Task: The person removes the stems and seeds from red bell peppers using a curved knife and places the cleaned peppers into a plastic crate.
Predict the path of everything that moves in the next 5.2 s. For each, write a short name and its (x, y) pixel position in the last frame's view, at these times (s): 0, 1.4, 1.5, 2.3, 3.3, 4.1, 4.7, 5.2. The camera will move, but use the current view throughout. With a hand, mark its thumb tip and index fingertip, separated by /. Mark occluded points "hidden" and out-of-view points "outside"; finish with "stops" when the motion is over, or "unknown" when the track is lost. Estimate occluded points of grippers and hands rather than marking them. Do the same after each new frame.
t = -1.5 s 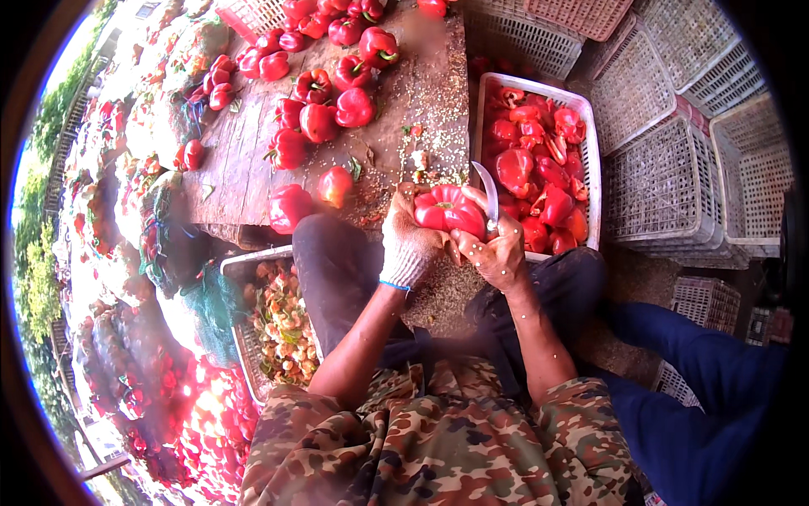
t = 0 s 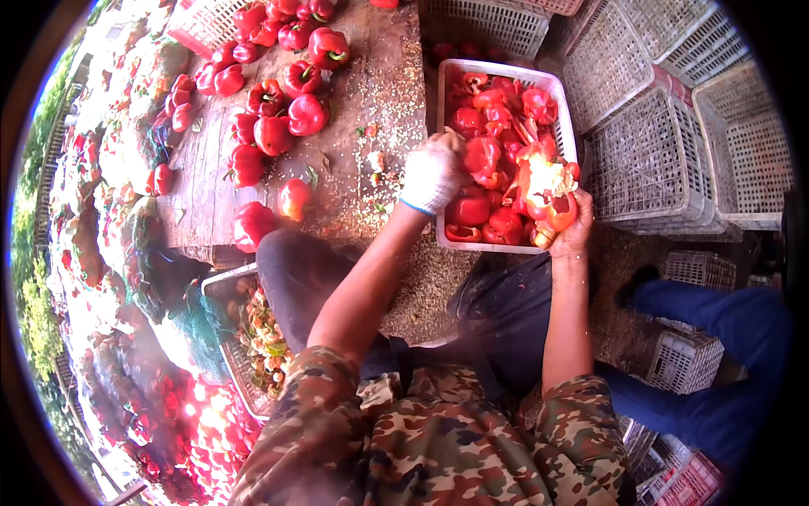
curved knife: (544, 233) hidden hidden hidden (552, 151) (576, 147) (560, 156) (554, 159)
red bell pepper: (546, 187) (489, 208) (478, 207) (491, 180) (503, 159) (551, 153) (527, 155) (525, 167)
left hand: (465, 177)/(448, 148) (482, 215)/(487, 203) (478, 215)/(479, 207) (476, 187)/(474, 189) (477, 184)/(481, 171) (469, 183)/(459, 186) (488, 197)/(486, 178) (478, 190)/(473, 166)
right hand: (575, 185)/(554, 163) (493, 225)/(503, 205) (483, 224)/(497, 205) (488, 191)/(501, 181) (523, 158)/(524, 178) (536, 155)/(538, 165) (531, 162)/(532, 153) (523, 180)/(531, 157)

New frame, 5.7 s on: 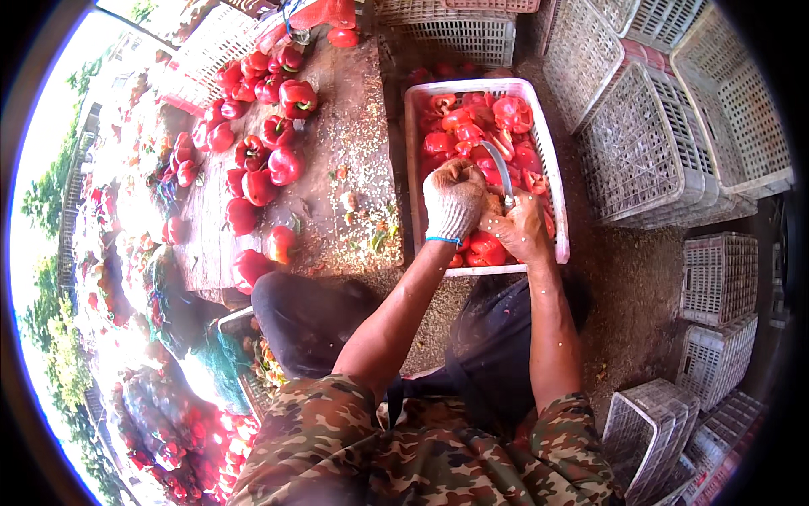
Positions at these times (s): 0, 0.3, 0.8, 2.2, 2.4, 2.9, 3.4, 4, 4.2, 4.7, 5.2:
curved knife: (504, 180) (531, 175) (451, 189) (470, 186) (355, 221) (385, 248) (373, 282) (382, 256) (406, 266) (413, 217) (484, 205)
red bell pepper: (488, 199) (510, 192) hidden hidden hidden hidden hidden hidden hidden hidden hidden
large red bell pepper: (253, 269) (253, 269) (253, 269) (231, 256) (246, 239) (359, 251) (363, 259) (350, 235) (342, 222) (383, 233) (428, 231)
left hand: (474, 170)/(474, 178) (473, 169)/(477, 175) (442, 195)/(441, 194) (228, 258)/(216, 245) (245, 250)/(221, 227) (345, 265)/(345, 237) (357, 250)/(359, 233) (332, 229)/(323, 211) (321, 215)/(328, 208) (382, 246)/(353, 206) (403, 216)/(415, 203)
right hand: (477, 216)/(483, 197) (500, 195)/(509, 183) (435, 219)/(430, 180) (445, 213)/(448, 198) (348, 223)/(350, 228) (358, 294)/(354, 220) (380, 297)/(349, 236) (377, 277)/(398, 285) (394, 277)/(406, 268) (371, 258)/(399, 196) (451, 230)/(451, 207)

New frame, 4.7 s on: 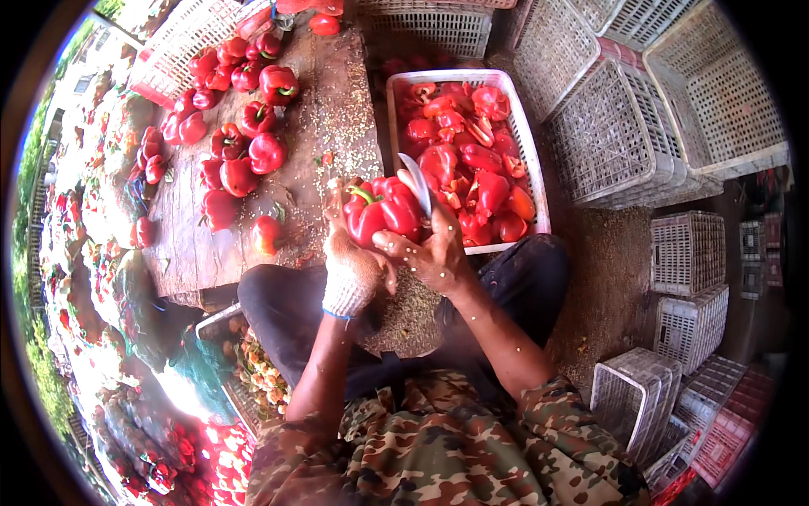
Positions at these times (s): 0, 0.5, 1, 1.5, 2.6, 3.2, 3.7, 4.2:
curved knife: (421, 192) (481, 182) (562, 147) hidden (443, 141) (515, 115) (531, 117) (484, 126)
large red bell pepper: (383, 213) (420, 212) (384, 171) (425, 186) (442, 160) (441, 182) hidden hidden
left hand: (382, 226)/(348, 188) (393, 198)/(403, 185) (372, 169)/(378, 155) (427, 193)/(424, 190) (431, 182)/(433, 187) (430, 186)/(432, 184) (436, 129)/(422, 96) (462, 138)/(465, 126)
right hand: (381, 236)/(406, 173) (451, 207)/(447, 186) (529, 154)/(544, 138) (465, 193)/(456, 136) (456, 169)/(455, 141) (479, 136)/(485, 118) (502, 124)/(501, 111) (468, 147)/(465, 123)

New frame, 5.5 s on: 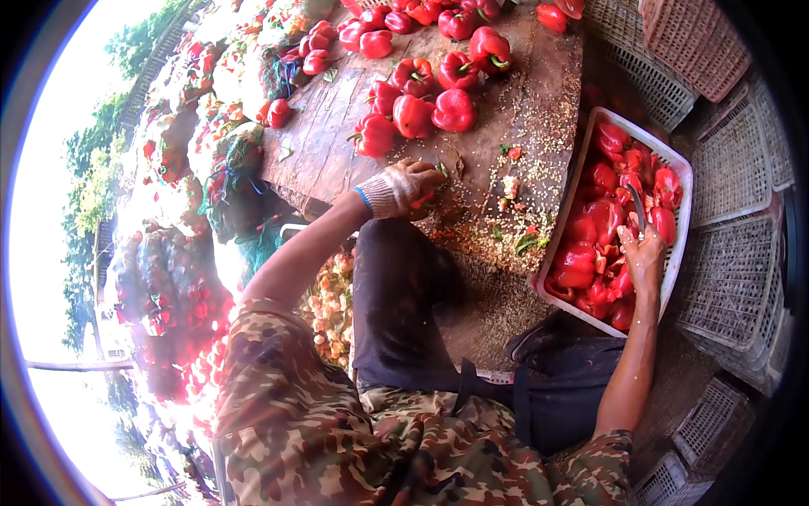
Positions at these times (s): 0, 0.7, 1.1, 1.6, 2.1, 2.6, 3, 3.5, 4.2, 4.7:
curved knife: (640, 218) (542, 218) (555, 216) (592, 213) (583, 218) (578, 231) (614, 229) (671, 235) (633, 145) (649, 142)
small orange-red bell pepper: (423, 195) (478, 191) (525, 205) (531, 209) (550, 212) (553, 233) (556, 237) (533, 164) (525, 190) (558, 205)
left hand: (431, 202)/(440, 180) (480, 167)/(493, 171) (521, 169)/(536, 179) (536, 192)/(545, 185) (555, 210)/(552, 192) (563, 244)/(557, 223) (556, 227)/(559, 210) (509, 132)/(531, 137) (523, 165)/(529, 168) (563, 175)/(571, 190)
right hand: (627, 228)/(636, 216) (536, 234)/(529, 246) (546, 234)/(543, 248) (571, 223)/(578, 191) (555, 243)/(575, 192) (560, 257)/(562, 219) (589, 250)/(580, 219) (640, 226)/(646, 203) (638, 158)/(636, 155) (634, 163)/(637, 144)

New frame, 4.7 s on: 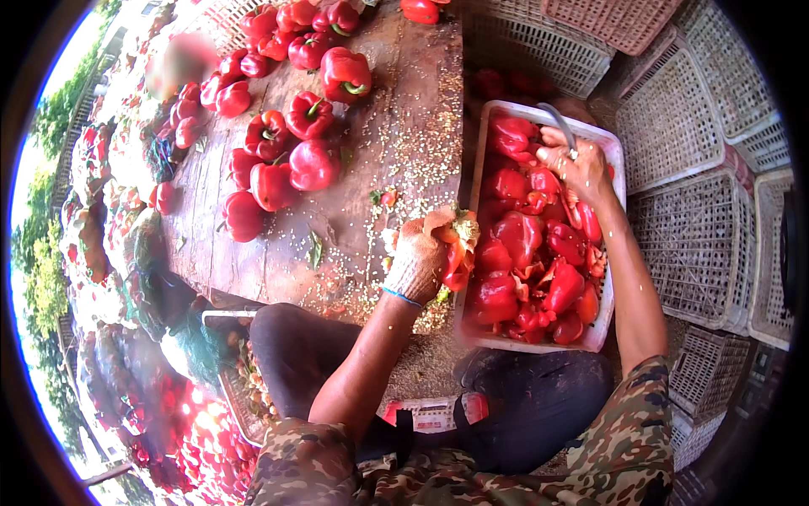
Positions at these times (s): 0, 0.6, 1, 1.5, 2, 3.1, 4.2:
curved knife: (565, 133) (537, 268) (533, 261) (647, 252) (663, 237) (504, 239) (507, 269)
small orange-red bell pepper: (456, 247) (497, 287) (507, 284) (513, 272) (575, 153) hidden hidden
red bell pepper with long stem: (244, 216) (244, 216) (244, 216) (244, 216) (244, 216) (250, 198) (436, 277)
left hand: (453, 214)/(469, 226) (493, 292)/(502, 255) (500, 259)/(509, 265) (509, 247)/(513, 256) (560, 131)/(577, 115) (271, 198)/(239, 192) (426, 253)/(420, 221)
right hand: (548, 164)/(549, 138) (512, 306)/(525, 264) (520, 303)/(539, 278) (599, 246)/(622, 233) (618, 223)/(632, 213) (487, 269)/(490, 243) (438, 322)/(452, 246)

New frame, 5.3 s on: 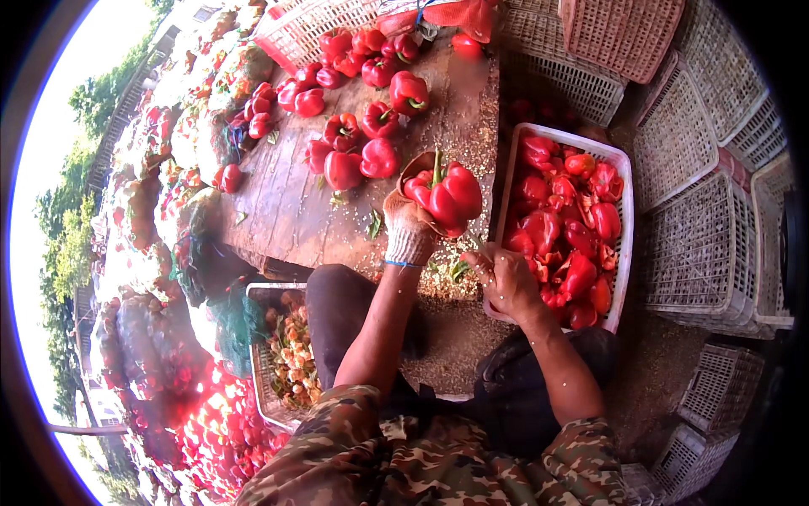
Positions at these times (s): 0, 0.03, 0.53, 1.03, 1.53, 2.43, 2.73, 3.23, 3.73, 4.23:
curved knife: (475, 250) (471, 251) (515, 222) (535, 237) (570, 227) (673, 245) (630, 239) (584, 241) (572, 241) (550, 242)
red bell pepper with long stem: (445, 196) (437, 193) (511, 223) (533, 242) (544, 253) (655, 229) (624, 239) (599, 245) (588, 239) (592, 247)
left hand: (431, 181)/(427, 168) (429, 182)/(423, 166) (484, 242)/(467, 200) (505, 253)/(498, 223) (492, 213)/(502, 205) (591, 218)/(602, 201) (577, 214)/(602, 208) (559, 234)/(566, 216) (557, 233)/(559, 219) (549, 237)/(552, 229)
right hand: (469, 259)/(484, 261) (471, 258)/(483, 258) (482, 237)/(499, 201) (516, 257)/(518, 228) (573, 245)/(553, 244) (663, 245)/(648, 233) (611, 242)/(612, 222) (554, 266)/(575, 224) (554, 264)/(561, 242) (545, 265)/(555, 254)

